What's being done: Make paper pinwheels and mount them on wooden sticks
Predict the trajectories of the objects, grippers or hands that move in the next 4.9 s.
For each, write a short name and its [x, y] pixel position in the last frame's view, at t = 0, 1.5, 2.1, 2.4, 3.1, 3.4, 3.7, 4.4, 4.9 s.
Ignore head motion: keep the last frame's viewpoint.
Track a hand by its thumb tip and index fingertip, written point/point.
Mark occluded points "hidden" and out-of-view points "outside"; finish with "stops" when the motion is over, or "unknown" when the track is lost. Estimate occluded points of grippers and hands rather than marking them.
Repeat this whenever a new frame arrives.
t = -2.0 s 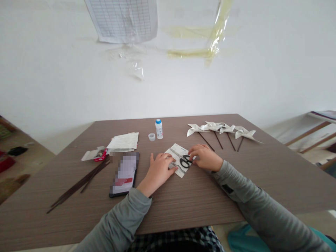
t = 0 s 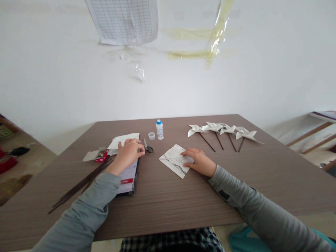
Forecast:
slit square of printed paper: [177, 160] [176, 159] [176, 159] [175, 159] [175, 159] [173, 159] [169, 159] [166, 160] [165, 160]
left hand: [142, 152]/[143, 155] [168, 167]/[172, 158] [172, 167]/[173, 159] [171, 166]/[173, 159] [171, 166]/[173, 159] [167, 166]/[170, 159] [166, 168]/[167, 159] [160, 169]/[162, 159] [158, 170]/[162, 159]
right hand: [183, 164]/[179, 157] [182, 165]/[177, 160] [181, 167]/[176, 161] [179, 173]/[176, 165] [179, 173]/[177, 166] [179, 171]/[173, 166] [178, 168]/[170, 163] [179, 164]/[173, 160] [168, 137]/[165, 130]

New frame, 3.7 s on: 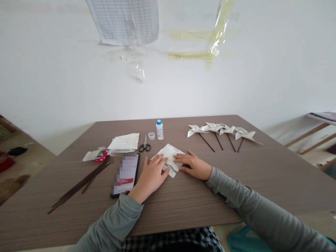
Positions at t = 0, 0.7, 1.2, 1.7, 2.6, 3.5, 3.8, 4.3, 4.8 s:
glue bottle with blue top: [160, 130] [160, 130] [160, 130] [164, 131] [175, 134] [185, 142] [186, 142] [191, 141] [189, 144]
left hand: [166, 168]/[168, 159] [161, 169]/[163, 159] [159, 170]/[162, 160] [159, 171]/[162, 159] [158, 170]/[162, 160] [166, 170]/[168, 160] [167, 171]/[168, 162] [167, 171]/[169, 163] [169, 174]/[172, 162]
right hand: [179, 168]/[171, 163] [179, 164]/[173, 160] [168, 138]/[166, 130] unknown

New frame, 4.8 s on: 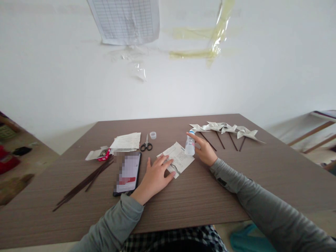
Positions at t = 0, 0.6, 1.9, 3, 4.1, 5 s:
glue bottle with blue top: [191, 143] [186, 147] [179, 149] [186, 144] [180, 150] [188, 143]
right hand: [191, 147]/[184, 135] [178, 151]/[181, 153] [175, 154]/[178, 155] [178, 148]/[181, 150] [174, 156]/[180, 157] [188, 146]/[183, 136]

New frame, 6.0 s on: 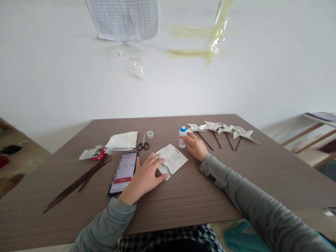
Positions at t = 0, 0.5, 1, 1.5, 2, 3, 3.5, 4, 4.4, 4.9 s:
glue bottle with blue top: [183, 137] [174, 131] [161, 129] [158, 128] stops
left hand: [166, 175]/[166, 161] [165, 174]/[165, 161] [162, 175]/[162, 160] [162, 175]/[162, 160] [162, 173]/[163, 160] [165, 169]/[168, 160] stops
right hand: [184, 141]/[177, 138] [176, 136]/[168, 131] [169, 135]/[156, 127] [166, 136]/[152, 127] [175, 143]/[165, 139] [176, 172]/[177, 164] [175, 170]/[175, 162] [179, 162]/[176, 165] [177, 161]/[177, 166] [179, 159]/[175, 160]

